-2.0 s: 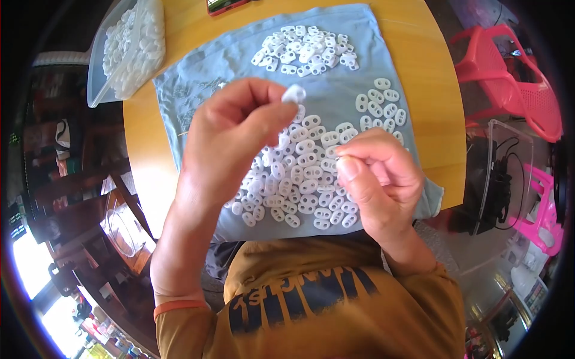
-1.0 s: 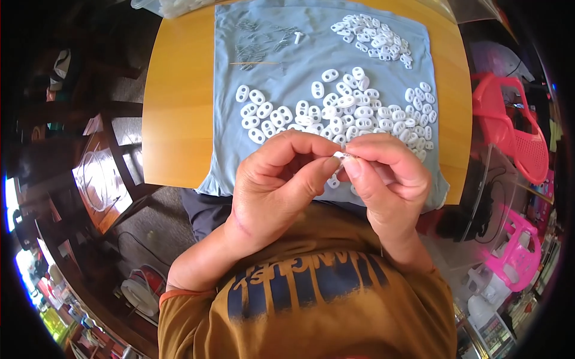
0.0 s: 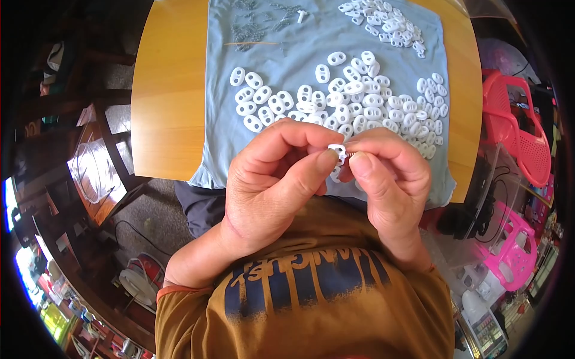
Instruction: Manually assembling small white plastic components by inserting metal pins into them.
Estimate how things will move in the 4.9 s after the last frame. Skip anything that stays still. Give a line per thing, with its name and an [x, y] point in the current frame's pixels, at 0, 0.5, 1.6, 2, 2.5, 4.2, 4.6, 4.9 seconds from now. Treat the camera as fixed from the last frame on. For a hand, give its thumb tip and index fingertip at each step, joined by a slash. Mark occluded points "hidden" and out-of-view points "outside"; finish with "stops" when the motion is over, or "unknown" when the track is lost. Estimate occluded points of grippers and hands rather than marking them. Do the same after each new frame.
small white plastic insert: [337, 153] [335, 152] [283, 135] [247, 142] [235, 136] [249, 146] [262, 145] [265, 146]
small metal spring: [349, 154] [349, 154] [296, 134] [257, 140] [245, 134] [260, 144] [273, 142] [277, 144]
white oval two-hole plastic shell: [322, 74] [322, 74] [322, 74] [322, 74] [322, 74] [285, 136] [290, 137] [292, 136]
left hand: [327, 157]/[333, 140] [325, 159]/[331, 139] [271, 139]/[277, 122] [235, 143]/[242, 129] [225, 141]/[230, 128] [238, 151]/[246, 136] [250, 149]/[257, 135] [256, 152]/[258, 136]
right hand: [358, 161]/[351, 152] [355, 163]/[351, 153] [352, 101]/[349, 87] [304, 51]/[299, 45] [336, 75]/[329, 66] [294, 154]/[284, 135] [304, 151]/[294, 128] [301, 156]/[294, 125]

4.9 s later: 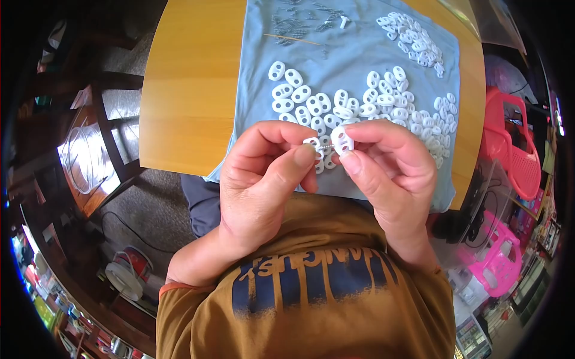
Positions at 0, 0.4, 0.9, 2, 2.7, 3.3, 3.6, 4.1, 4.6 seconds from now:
small white plastic insert: [314, 147] [317, 146] [325, 149] [343, 168] [342, 176] [340, 181] [340, 170] hidden hidden
white oval two-hole plastic shell: [341, 140] [333, 144] [338, 144] [350, 158] [348, 169] [345, 175] [347, 172] hidden hidden
left hand: [304, 152]/[306, 136] [311, 152]/[310, 134] [319, 165]/[324, 124] [334, 185]/[340, 135] [334, 195]/[333, 147] [333, 198]/[329, 163] [332, 185]/[337, 152] unknown
right hand: [350, 161]/[349, 130] [346, 153]/[341, 133] [350, 155]/[343, 134] [351, 178]/[347, 144] [352, 182]/[343, 152] [352, 184]/[345, 163] [350, 185]/[348, 150] [379, 189]/[392, 164] [389, 187]/[401, 170]

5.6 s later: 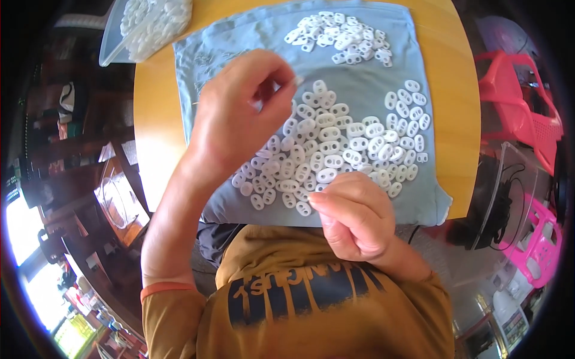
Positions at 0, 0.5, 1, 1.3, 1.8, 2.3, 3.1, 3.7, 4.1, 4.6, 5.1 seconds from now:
small white plastic insert: [297, 81] [216, 178] [206, 189] [208, 194] [225, 202] [222, 195] [221, 187] [219, 186] [212, 191] [226, 200] [227, 199]
small metal spring: hidden hidden hidden hidden hidden hidden hidden [255, 80] [229, 158] [226, 205] [230, 200]
left hand: [284, 91]/[284, 81] [207, 181]/[212, 167] [197, 193]/[204, 175] [204, 200]/[206, 183] [203, 206]/[211, 193] [217, 201]/[222, 181] [218, 194]/[220, 178] [216, 190]/[218, 178] [206, 196]/[211, 181] [222, 208]/[223, 186] [223, 206]/[225, 188]
right hand: [324, 211]/[312, 197] [300, 144]/[284, 127] [218, 189]/[200, 174] [220, 201]/[203, 183] [242, 199]/[223, 193] [247, 165]/[223, 161] [255, 81]/[257, 75] [261, 80]/[266, 79] [238, 158]/[227, 138] [236, 208]/[226, 187] [241, 203]/[230, 185]

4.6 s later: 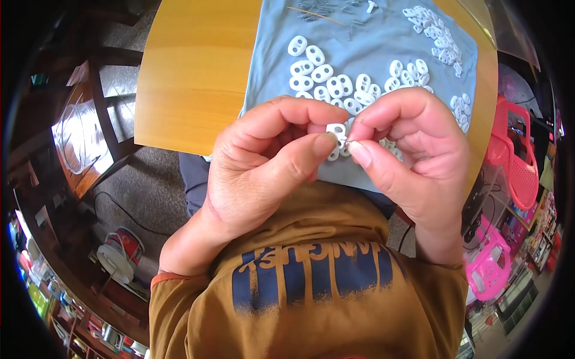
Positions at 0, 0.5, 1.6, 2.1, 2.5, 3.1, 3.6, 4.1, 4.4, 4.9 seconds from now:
small white plastic insert: [336, 135] [333, 135] [334, 143] [338, 141] [335, 139] [331, 148] [327, 155] [319, 144] [343, 139] [340, 138]
small metal spring: [348, 141] [347, 137] [340, 137] [346, 139] [351, 141] [337, 167] [341, 154] [333, 144] [358, 139] [353, 137]
white oval two-hole plastic shell: [362, 83] [362, 83] [362, 83] [362, 83] [362, 83] [362, 83] [362, 83] [373, 87] [373, 120] [366, 126]
left hand: [324, 145]/[337, 116] [322, 143]/[332, 120] [321, 151]/[330, 132] [332, 152]/[336, 129] [327, 146]/[334, 124] [326, 176]/[335, 152] [320, 167]/[327, 143] [313, 155]/[315, 131] [331, 145]/[335, 126] [336, 148]/[335, 125]
right hand: [363, 149]/[367, 118] [362, 144]/[365, 117] [354, 146]/[360, 136] [358, 149]/[364, 134] [361, 153]/[357, 128] [348, 167]/[349, 172] [382, 85]/[379, 70] [376, 99]/[378, 83] [400, 119]/[376, 98] [386, 139]/[376, 115]

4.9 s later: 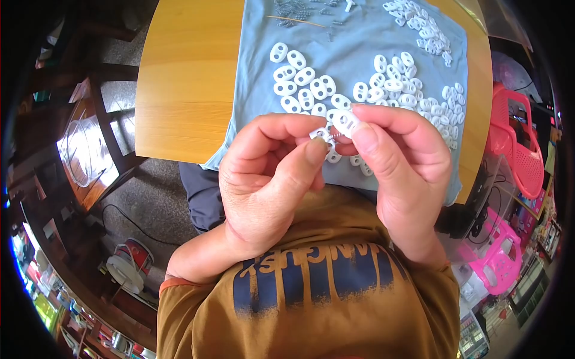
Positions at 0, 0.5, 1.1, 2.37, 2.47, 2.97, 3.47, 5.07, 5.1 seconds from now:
small white plastic insert: [322, 137] [327, 139] [335, 150] [360, 178] [360, 177] [358, 182] [353, 183] hidden hidden
white oval two-hole plastic shell: [346, 123] [342, 130] [341, 138] [361, 163] [360, 161] [358, 171] [353, 172] hidden hidden
left hand: [319, 148]/[316, 125] [327, 157]/[325, 118] [332, 169]/[332, 115] [349, 193]/[343, 141] [351, 194]/[344, 143] [346, 197]/[347, 155] [342, 198]/[342, 158] unknown
right hand: [367, 134]/[356, 111] [355, 150]/[354, 124] [354, 163]/[351, 130] [363, 193]/[360, 142] [365, 188]/[358, 140] [373, 197]/[355, 150] [366, 200]/[350, 153] [439, 167]/[446, 154] [439, 164]/[447, 151]

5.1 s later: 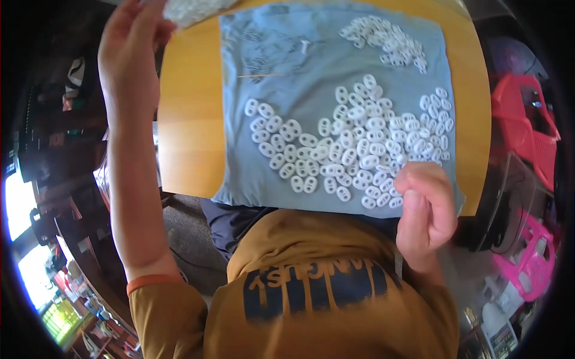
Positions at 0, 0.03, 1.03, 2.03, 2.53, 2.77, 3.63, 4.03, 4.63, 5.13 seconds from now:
small white plastic insert: hidden hidden hidden [392, 65] [359, 210] [333, 242] [278, 189] [276, 189] [274, 188] [267, 178]
small metal spring: hidden hidden hidden hidden hidden hidden hidden hidden [309, 73] [293, 145]
left hand: outside [176, 14]/[177, 1] [366, 88]/[372, 76] [382, 66]/[383, 63] [349, 207]/[365, 195] [323, 246]/[336, 238] [272, 195]/[279, 180] unknown
right hand: [407, 189]/[407, 176] [408, 185]/[409, 172] [434, 154]/[438, 139] [430, 154]/[437, 139] [396, 155]/[399, 136] [358, 145]/[355, 127] [310, 72]/[312, 70] [317, 64]/[320, 63] [319, 72]/[322, 70] [302, 145]/[303, 128]

